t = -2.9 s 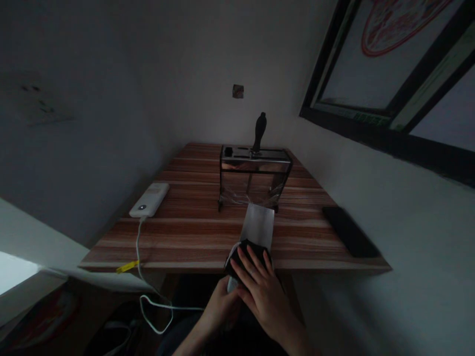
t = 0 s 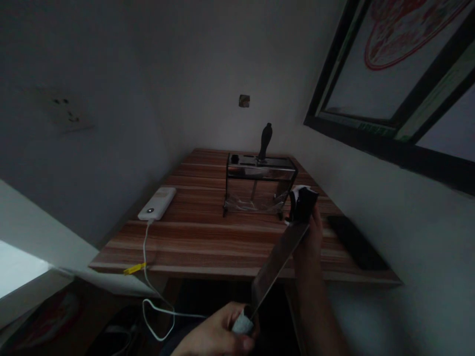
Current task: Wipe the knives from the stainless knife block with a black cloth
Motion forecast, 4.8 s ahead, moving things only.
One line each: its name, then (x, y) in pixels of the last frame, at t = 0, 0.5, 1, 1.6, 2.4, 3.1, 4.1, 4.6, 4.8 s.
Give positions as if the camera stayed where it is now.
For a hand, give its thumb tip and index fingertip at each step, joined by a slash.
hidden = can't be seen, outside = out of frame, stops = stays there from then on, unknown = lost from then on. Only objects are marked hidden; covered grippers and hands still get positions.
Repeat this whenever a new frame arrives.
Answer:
steel cleaver with grey handle: (275, 265) (246, 241) (252, 248) (252, 245) (253, 241) (254, 242) (250, 248) stops
black cloth: (302, 204) (301, 239) (302, 242) (279, 236) (254, 258) (246, 254) (264, 219) (264, 222) (266, 224)
left hand: (252, 345)/(248, 345) (250, 293)/(247, 295) (248, 298)/(244, 301) (250, 293)/(246, 295) (251, 297)/(250, 289) (249, 298)/(249, 290) (249, 298)/(249, 296) stops
right hand: (305, 210)/(306, 200) (319, 232)/(303, 224) (303, 244)/(305, 238) (285, 255)/(281, 235) (254, 278)/(240, 264) (240, 276)/(226, 263) (257, 232)/(249, 217) (257, 236)/(248, 221) (258, 240)/(250, 224)

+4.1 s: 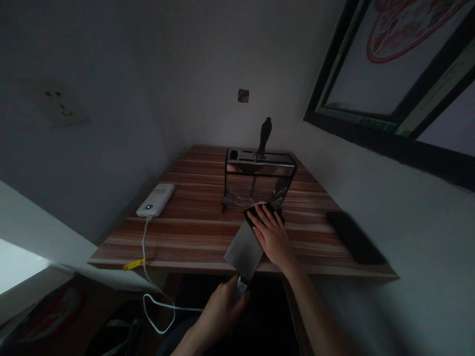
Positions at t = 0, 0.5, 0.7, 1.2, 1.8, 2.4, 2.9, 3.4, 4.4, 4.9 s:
black cloth: (263, 215) (263, 218) (265, 220) (274, 220) (264, 238) (248, 256) (250, 244) (265, 219) (262, 230) (247, 255)
right hand: (256, 228)/(248, 213) (256, 232)/(247, 216) (257, 235)/(249, 220) (262, 230)/(260, 214) (255, 255)/(248, 236) (239, 281)/(228, 260) (238, 268)/(232, 244) (251, 235)/(249, 214) (247, 250)/(244, 227) (231, 286)/(226, 259)

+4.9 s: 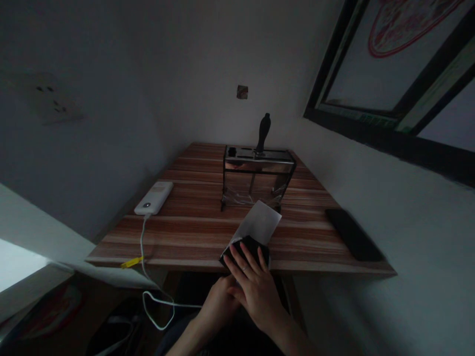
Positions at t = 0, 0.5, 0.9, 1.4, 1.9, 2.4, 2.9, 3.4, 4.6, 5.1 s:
black cloth: (246, 253) (248, 245) (257, 227) (267, 211) (263, 220) (258, 234) (246, 253) (247, 247) (264, 216) (252, 241)
left hand: (243, 292)/(248, 284) (244, 290)/(247, 286) (247, 286)/(244, 290) (247, 287)/(244, 292) (248, 288)/(244, 293) (247, 288)/(246, 290) (242, 293)/(248, 284) (246, 290)/(248, 286) (247, 287)/(244, 292) (245, 290)/(245, 286)
right hand: (230, 285)/(224, 257) (234, 272)/(228, 248) (243, 249)/(239, 226) (253, 227)/(251, 208) (248, 240)/(247, 217) (243, 257)/(240, 232) (229, 289)/(226, 258) (232, 279)/(228, 249) (246, 234)/(247, 212) (237, 268)/(233, 240)

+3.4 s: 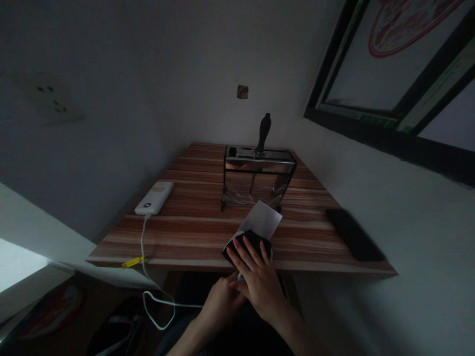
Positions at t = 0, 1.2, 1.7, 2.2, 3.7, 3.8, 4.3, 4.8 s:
black cloth: (247, 247) (264, 216) (252, 242) (245, 253) (267, 211) (264, 217) (244, 250) (242, 253)
right hand: (232, 280)/(228, 250) (246, 235)/(247, 212) (237, 268)/(234, 241) (228, 291)/(225, 259) (249, 229)/(250, 207) (247, 236)/(247, 212) (225, 284)/(223, 253) (225, 289)/(221, 258)

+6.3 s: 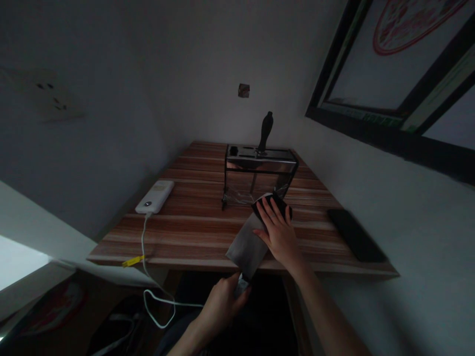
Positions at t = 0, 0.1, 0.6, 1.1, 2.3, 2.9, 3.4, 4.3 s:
black cloth: (272, 208) (271, 212) (255, 237) (247, 252) (268, 208) (261, 227) (247, 252) (257, 228)
right hand: (253, 228)/(257, 204) (252, 234)/(256, 208) (238, 269)/(237, 238) (229, 293)/(226, 257) (251, 226)/(254, 203) (243, 255)/(244, 225) (229, 290)/(227, 255) (239, 256)/(239, 227)

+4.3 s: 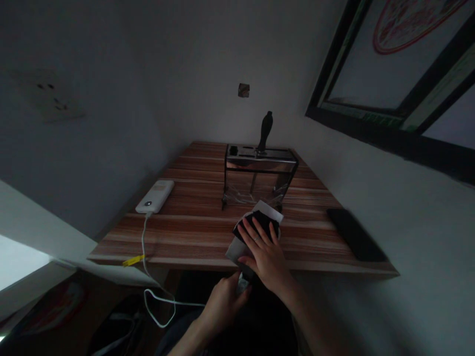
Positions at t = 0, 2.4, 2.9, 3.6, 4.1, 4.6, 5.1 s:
black cloth: (256, 228) (249, 238) (264, 211) (252, 240) (244, 253) (249, 240) (263, 215)
right hand: (239, 256)/(239, 227) (231, 270)/(230, 238) (247, 231)/(249, 208) (235, 270)/(234, 240) (226, 296)/(225, 258) (232, 278)/(230, 244) (248, 236)/(246, 213)

